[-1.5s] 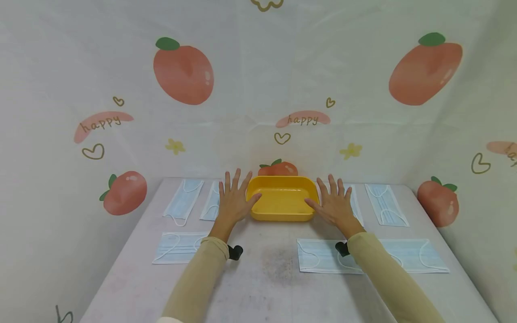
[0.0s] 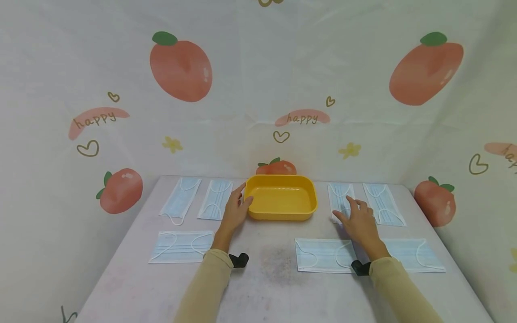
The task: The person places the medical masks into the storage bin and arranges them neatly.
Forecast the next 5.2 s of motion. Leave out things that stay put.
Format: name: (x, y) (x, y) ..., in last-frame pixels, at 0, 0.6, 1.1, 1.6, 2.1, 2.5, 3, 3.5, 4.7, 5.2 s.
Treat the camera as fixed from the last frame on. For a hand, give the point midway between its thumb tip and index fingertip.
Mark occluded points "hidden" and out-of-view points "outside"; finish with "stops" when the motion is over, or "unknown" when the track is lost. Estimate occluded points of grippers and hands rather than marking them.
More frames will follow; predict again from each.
light blue medical mask: (343, 201) (343, 201) (343, 201) (343, 201) (344, 202) (346, 199) (354, 194) (354, 191) (322, 181) (306, 185)
right hand: (341, 206) (351, 210) (354, 214) (354, 217) (358, 216) (363, 211) (372, 203) (377, 194) (347, 176) (327, 175)

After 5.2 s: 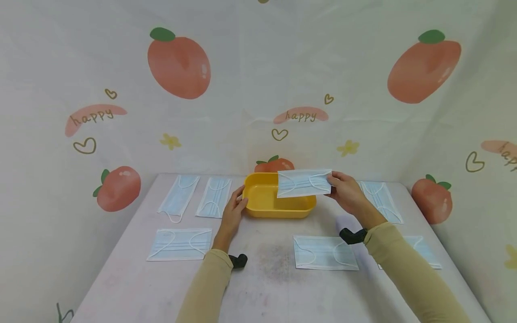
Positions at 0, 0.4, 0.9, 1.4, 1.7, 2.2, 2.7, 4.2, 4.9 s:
light blue medical mask: (305, 183) (292, 186) (282, 190) (272, 192) (270, 193) (273, 195) stops
right hand: (326, 173) (311, 175) (299, 178) (289, 182) (287, 181) (287, 180) (284, 181) (326, 188) (345, 196)

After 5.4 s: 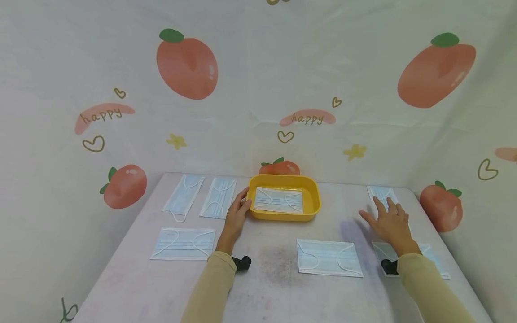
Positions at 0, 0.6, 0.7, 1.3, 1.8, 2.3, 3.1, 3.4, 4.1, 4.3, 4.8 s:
light blue medical mask: (385, 199) (385, 199) (385, 199) (385, 199) (388, 206) (388, 208) (388, 201) (387, 196) (372, 185) (366, 182) (346, 182)
right hand: (367, 207) (385, 212) (388, 213) (396, 218) (398, 220) (403, 217) (408, 211) (408, 204) (402, 187) (398, 182) (378, 178)

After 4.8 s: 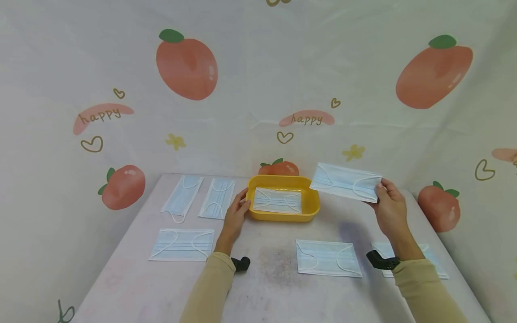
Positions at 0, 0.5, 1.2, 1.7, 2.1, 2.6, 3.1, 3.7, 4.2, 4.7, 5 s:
light blue medical mask: (346, 182) (326, 183) (303, 187) (291, 188) (284, 189) (276, 192) (273, 194) (276, 197) stops
right hand: (377, 178) (356, 176) (328, 176) (314, 176) (306, 177) (296, 180) (291, 182) (292, 186) (285, 190) unknown

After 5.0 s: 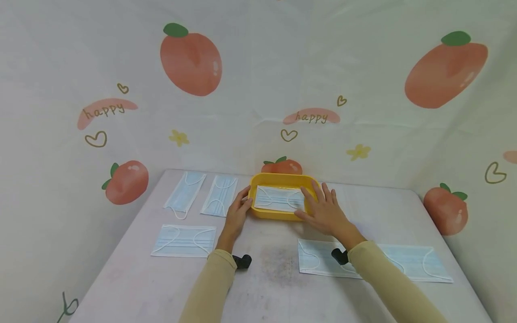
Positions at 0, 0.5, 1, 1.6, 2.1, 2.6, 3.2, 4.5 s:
light blue medical mask: (327, 258) (327, 258) (327, 258) (327, 258) (327, 258) (329, 260) (328, 253) (326, 216)
right hand: (297, 201) (316, 208) (330, 221) (337, 232) (344, 247) (345, 257) (344, 241) (351, 208)

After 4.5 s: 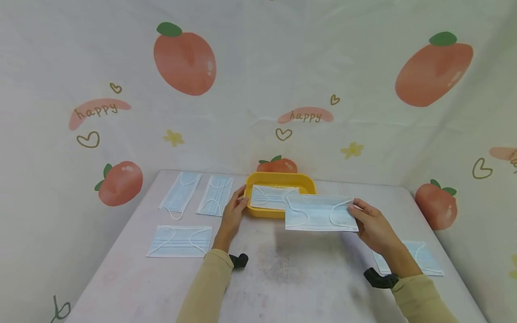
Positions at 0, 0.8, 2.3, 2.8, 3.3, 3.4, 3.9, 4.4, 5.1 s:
light blue medical mask: (321, 213) (312, 192) (276, 185) (272, 188) (272, 191) (272, 191) (274, 195) stops
right hand: (345, 205) (339, 184) (296, 173) (290, 177) (289, 180) (290, 180) (287, 177) (280, 185) (289, 201)

